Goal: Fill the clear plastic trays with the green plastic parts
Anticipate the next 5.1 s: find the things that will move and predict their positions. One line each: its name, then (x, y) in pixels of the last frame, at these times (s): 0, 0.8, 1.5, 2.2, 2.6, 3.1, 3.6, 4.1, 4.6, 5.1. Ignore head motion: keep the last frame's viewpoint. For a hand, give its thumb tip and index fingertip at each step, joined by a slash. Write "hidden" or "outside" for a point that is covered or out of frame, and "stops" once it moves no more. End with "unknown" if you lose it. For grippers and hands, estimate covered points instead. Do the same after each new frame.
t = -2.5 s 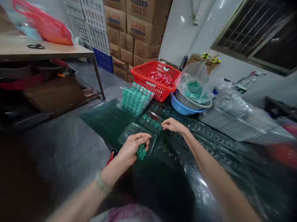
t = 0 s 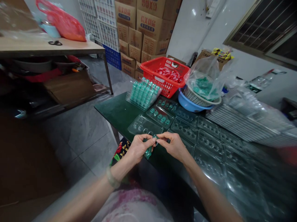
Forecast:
handful of green plastic parts: (148, 152) (152, 150) (156, 154) (158, 152) (156, 154) (136, 154) (119, 154) (122, 152) (133, 144) (145, 145)
small green plastic part: (155, 138) (161, 141) (165, 145) (167, 139) (166, 142) (144, 140) (136, 125) stops
left hand: (157, 139)/(156, 143) (161, 140)/(160, 144) (165, 144)/(163, 148) (167, 141)/(168, 140) (167, 143)/(168, 145) (146, 140)/(147, 143) (126, 139)/(127, 141) (127, 137)/(130, 141) (134, 129)/(138, 131) (148, 130)/(150, 136)
right hand: (158, 140)/(155, 137) (164, 142)/(163, 144) (167, 145)/(165, 143) (171, 143)/(168, 137) (170, 145)/(168, 141) (147, 141)/(146, 139) (137, 124)/(136, 123) (133, 125)/(136, 126) (139, 133)/(136, 125) (150, 138)/(146, 136)

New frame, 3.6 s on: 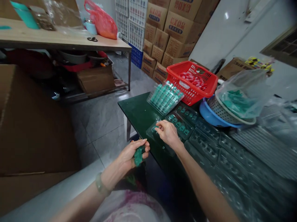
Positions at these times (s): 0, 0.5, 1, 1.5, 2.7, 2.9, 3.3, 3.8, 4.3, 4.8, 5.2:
handful of green plastic parts: (138, 156) (141, 155) (153, 149) (165, 152) (163, 156) (167, 159) (171, 160) (167, 160) (163, 156) (161, 155) (158, 153)
small green plastic part: hidden hidden hidden hidden (170, 140) (174, 142) (179, 145) (178, 147) (173, 145) (171, 142) (166, 142)
left hand: (146, 141)/(147, 144) (148, 140)/(150, 145) (156, 133)/(160, 137) (169, 137)/(171, 144) (170, 142)/(169, 144) (175, 144)/(173, 147) (179, 146)/(178, 149) (177, 146)/(175, 149) (172, 143)/(168, 146) (169, 141)/(168, 141) (166, 140)/(164, 140)
right hand: (157, 128)/(156, 126) (153, 128)/(155, 129) (163, 139)/(160, 130) (173, 147)/(169, 144) (174, 141)/(173, 140) (177, 144)/(175, 142) (181, 146)/(178, 144) (178, 150)/(175, 144) (174, 149)/(171, 141) (171, 146)/(169, 138) (167, 145)/(164, 141)

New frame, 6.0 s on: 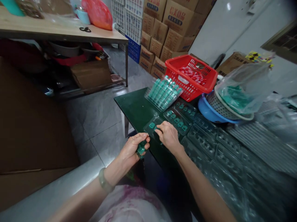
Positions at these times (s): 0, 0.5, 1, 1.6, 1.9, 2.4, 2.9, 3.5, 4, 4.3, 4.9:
handful of green plastic parts: (141, 149) (147, 147) (158, 151) (157, 149) (156, 151) (157, 149) (158, 153) hidden hidden hidden hidden
left hand: (148, 136)/(149, 137) (148, 132)/(156, 135) (163, 136)/(166, 142) (170, 149)/(168, 148) (169, 146)/(167, 149) (171, 147)/(171, 149) (171, 154)/(169, 163) (167, 153)/(170, 159) (168, 153)/(168, 160) (171, 155)/(171, 158) (169, 151)/(173, 153)
right hand: (157, 129)/(156, 128) (161, 132)/(160, 122) (166, 155)/(164, 152) (174, 147)/(173, 147) (173, 146)/(170, 150) (174, 146)/(173, 151) (173, 153)/(173, 156) (173, 154)/(172, 156) (172, 153)/(171, 154) (174, 155)/(172, 155) (174, 155)/(174, 155)

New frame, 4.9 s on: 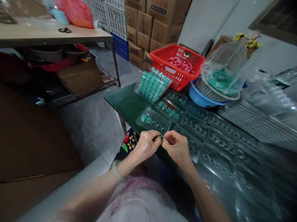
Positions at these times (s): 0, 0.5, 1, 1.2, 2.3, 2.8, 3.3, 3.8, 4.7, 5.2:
handful of green plastic parts: hidden (150, 147) (149, 151) (149, 140) (149, 136) (144, 136) (139, 135) (133, 134) (133, 137) (136, 137)
small green plastic part: (162, 138) (160, 137) (158, 140) (158, 142) (159, 135) (162, 137) (156, 134) (154, 122) stops
left hand: (159, 138)/(163, 140) (159, 138)/(157, 143) (161, 141)/(161, 149) (160, 142)/(159, 141) (160, 134)/(162, 137) (160, 137)/(163, 139) (155, 133)/(158, 134) (142, 126)/(145, 127) (139, 125)/(143, 127) (142, 125)/(146, 127)
right hand: (164, 140)/(164, 140) (166, 142)/(164, 133) (162, 143)/(160, 139) (162, 145)/(160, 140) (165, 143)/(161, 139) (165, 140)/(162, 135) (159, 136)/(158, 132) (155, 123)/(154, 120) (159, 123)/(156, 116) (153, 124)/(154, 126)

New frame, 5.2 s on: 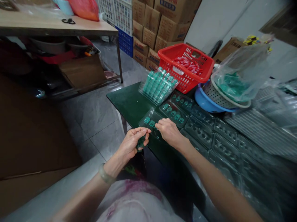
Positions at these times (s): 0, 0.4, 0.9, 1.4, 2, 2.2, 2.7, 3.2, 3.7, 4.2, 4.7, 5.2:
handful of green plastic parts: (141, 142) (140, 141) (153, 139) (160, 153) (161, 156) (159, 154) (158, 155) (145, 146) (146, 144) (156, 148) (161, 154) (158, 152)
small green plastic part: hidden hidden hidden (171, 142) (172, 145) (169, 145) (170, 148) (165, 130) stops
left hand: (147, 130)/(151, 132) (143, 127)/(150, 130) (155, 127)/(160, 128) (172, 139)/(174, 135) (171, 144)/(171, 150) (169, 144)/(168, 146) (168, 145)/(169, 149) (153, 136)/(158, 136) (151, 132)/(158, 134) (158, 131)/(165, 138) (171, 143)/(171, 145) (166, 143)/(170, 141)
right hand: (159, 127)/(158, 130) (162, 128)/(156, 122) (166, 146)/(162, 144) (176, 144)/(174, 144) (175, 146)/(176, 148) (178, 148)/(178, 139) (172, 152)/(169, 147) (167, 131)/(168, 128) (162, 130)/(165, 132) (165, 147)/(161, 140) (175, 141)/(173, 145) (171, 147)/(168, 141)

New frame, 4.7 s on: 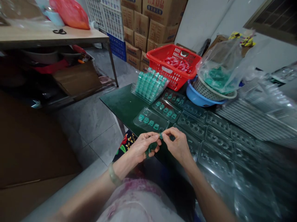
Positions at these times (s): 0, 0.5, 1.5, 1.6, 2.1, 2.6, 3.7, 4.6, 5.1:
handful of green plastic parts: (151, 147) (149, 146) (150, 151) (147, 150) (145, 146) (153, 136) (181, 151) (168, 140) (162, 137)
small green plastic part: (161, 136) (157, 136) (165, 131) (164, 129) (161, 129) hidden (160, 128) stops
small green plastic part: hidden hidden hidden hidden hidden hidden (190, 147) (191, 110) (186, 105)
left hand: (160, 136)/(161, 139) (156, 137)/(160, 135) (160, 138)/(163, 144) (155, 137)/(160, 142) (150, 134)/(155, 138) (153, 124)/(159, 126) (190, 146)/(191, 145) (177, 130)/(180, 134) (169, 126)/(173, 131)
right hand: (165, 134)/(163, 139) (161, 140)/(157, 135) (169, 134)/(166, 131) (167, 130)/(165, 128) (160, 129)/(160, 129) (162, 149)/(163, 143) (196, 151)/(194, 147) (193, 112)/(193, 110) (187, 105)/(187, 104)

